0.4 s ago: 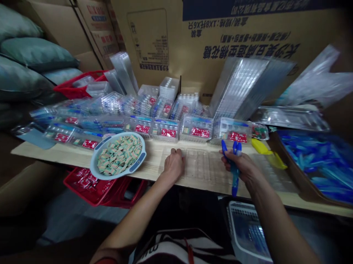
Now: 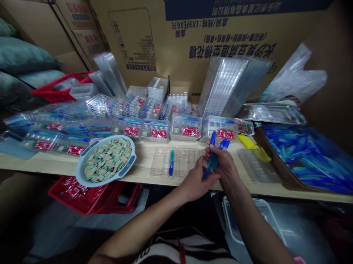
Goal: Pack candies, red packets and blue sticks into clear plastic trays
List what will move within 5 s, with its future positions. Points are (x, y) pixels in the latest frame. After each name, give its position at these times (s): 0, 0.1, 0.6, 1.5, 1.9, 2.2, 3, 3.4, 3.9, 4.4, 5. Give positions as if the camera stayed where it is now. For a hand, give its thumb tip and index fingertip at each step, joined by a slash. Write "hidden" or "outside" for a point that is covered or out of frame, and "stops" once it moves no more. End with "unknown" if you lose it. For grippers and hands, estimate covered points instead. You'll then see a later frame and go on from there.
bunch of blue sticks: (214, 156) (219, 155) (237, 150) (228, 150) (225, 150) (234, 151) (233, 161) (292, 142) hidden hidden hidden
left hand: (212, 172)/(207, 156) (216, 175)/(210, 157) (198, 168)/(199, 154) (196, 167)/(197, 156) (227, 193)/(232, 177) (224, 192)/(228, 174) (195, 177)/(203, 173) (187, 178)/(194, 174) (172, 188)/(178, 179) (107, 170)/(113, 165) (104, 160)/(108, 152)
right hand: (209, 146)/(212, 145) (215, 146)/(218, 146) (233, 158)/(233, 158) unknown

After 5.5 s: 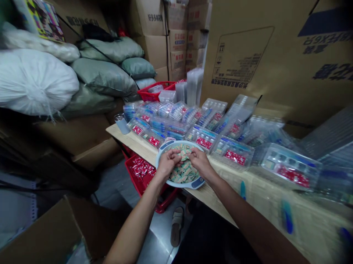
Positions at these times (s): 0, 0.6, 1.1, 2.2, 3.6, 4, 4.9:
green and beige wrapped candy: (184, 155) (181, 155) (181, 155) (175, 157) (188, 155) (190, 153) (233, 172)
left hand: (184, 156)/(180, 153) (182, 155)/(179, 151) (182, 153)/(178, 153) (178, 153)/(176, 148) (187, 157)/(186, 153) (189, 155)/(187, 149) (226, 170)/(230, 171)

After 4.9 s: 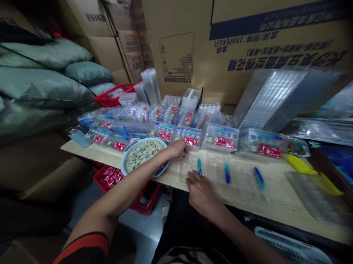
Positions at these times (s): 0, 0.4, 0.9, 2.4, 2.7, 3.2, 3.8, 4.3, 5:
green and beige wrapped candy: hidden hidden hidden (148, 149) (148, 149) (147, 150) (150, 156) (147, 157) (210, 155)
left hand: (183, 155)/(187, 155) (183, 157)/(188, 159) (186, 160)/(188, 161) (149, 152)/(151, 147) (148, 151)/(149, 147) (146, 151)/(147, 146) (145, 162)/(151, 158) (145, 161)/(149, 157) (209, 158)/(211, 156)
right hand: (192, 191)/(186, 181) (194, 193)/(187, 183) (193, 194)/(186, 184) (153, 151)/(151, 148) (152, 153)/(146, 151) (152, 155)/(147, 150) (157, 150)/(151, 147) (163, 157)/(155, 154) (215, 196)/(209, 183)

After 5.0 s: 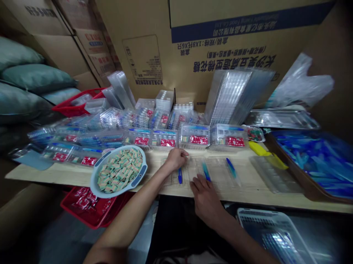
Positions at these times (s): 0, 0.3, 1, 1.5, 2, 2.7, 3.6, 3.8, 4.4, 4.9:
left hand: (186, 158)/(188, 157) (188, 160)/(191, 160) (187, 169)/(188, 172) (126, 167)/(128, 165) (120, 168)/(124, 164) (119, 164)/(120, 160) (118, 161)/(120, 158) (120, 163)/(121, 156) (119, 163)/(120, 158) (114, 162)/(114, 156)
right hand: (195, 196)/(189, 183) (196, 198)/(189, 184) (195, 199)/(189, 186) (178, 178)/(172, 170) unknown

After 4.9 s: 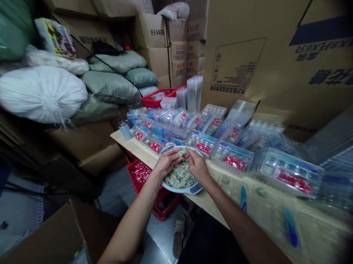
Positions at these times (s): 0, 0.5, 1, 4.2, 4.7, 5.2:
bunch of red packets: hidden hidden hidden (145, 171) (141, 173) (132, 158)
left hand: (181, 155)/(181, 149) (182, 156)/(182, 150) (186, 150)/(183, 145) (155, 179)/(154, 170) (146, 171)/(144, 171) (128, 159)/(127, 154)
right hand: (190, 159)/(182, 149) (189, 161)/(182, 150) (225, 186)/(214, 170) unknown

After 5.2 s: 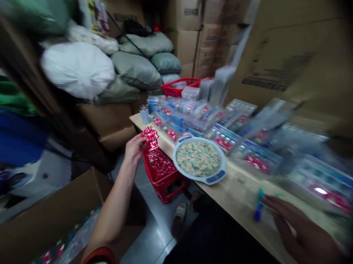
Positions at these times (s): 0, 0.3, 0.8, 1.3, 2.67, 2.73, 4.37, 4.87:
bunch of red packets: (151, 138) (271, 164) (314, 199) (321, 211) outside outside outside outside
red patterned packet: hidden hidden hidden (267, 179) (236, 185) stops
left hand: (147, 139)/(146, 134) (252, 153)/(246, 147) (282, 181)/(278, 170) (271, 173)/(268, 169) outside outside (252, 218)/(259, 200) (259, 218)/(249, 186)

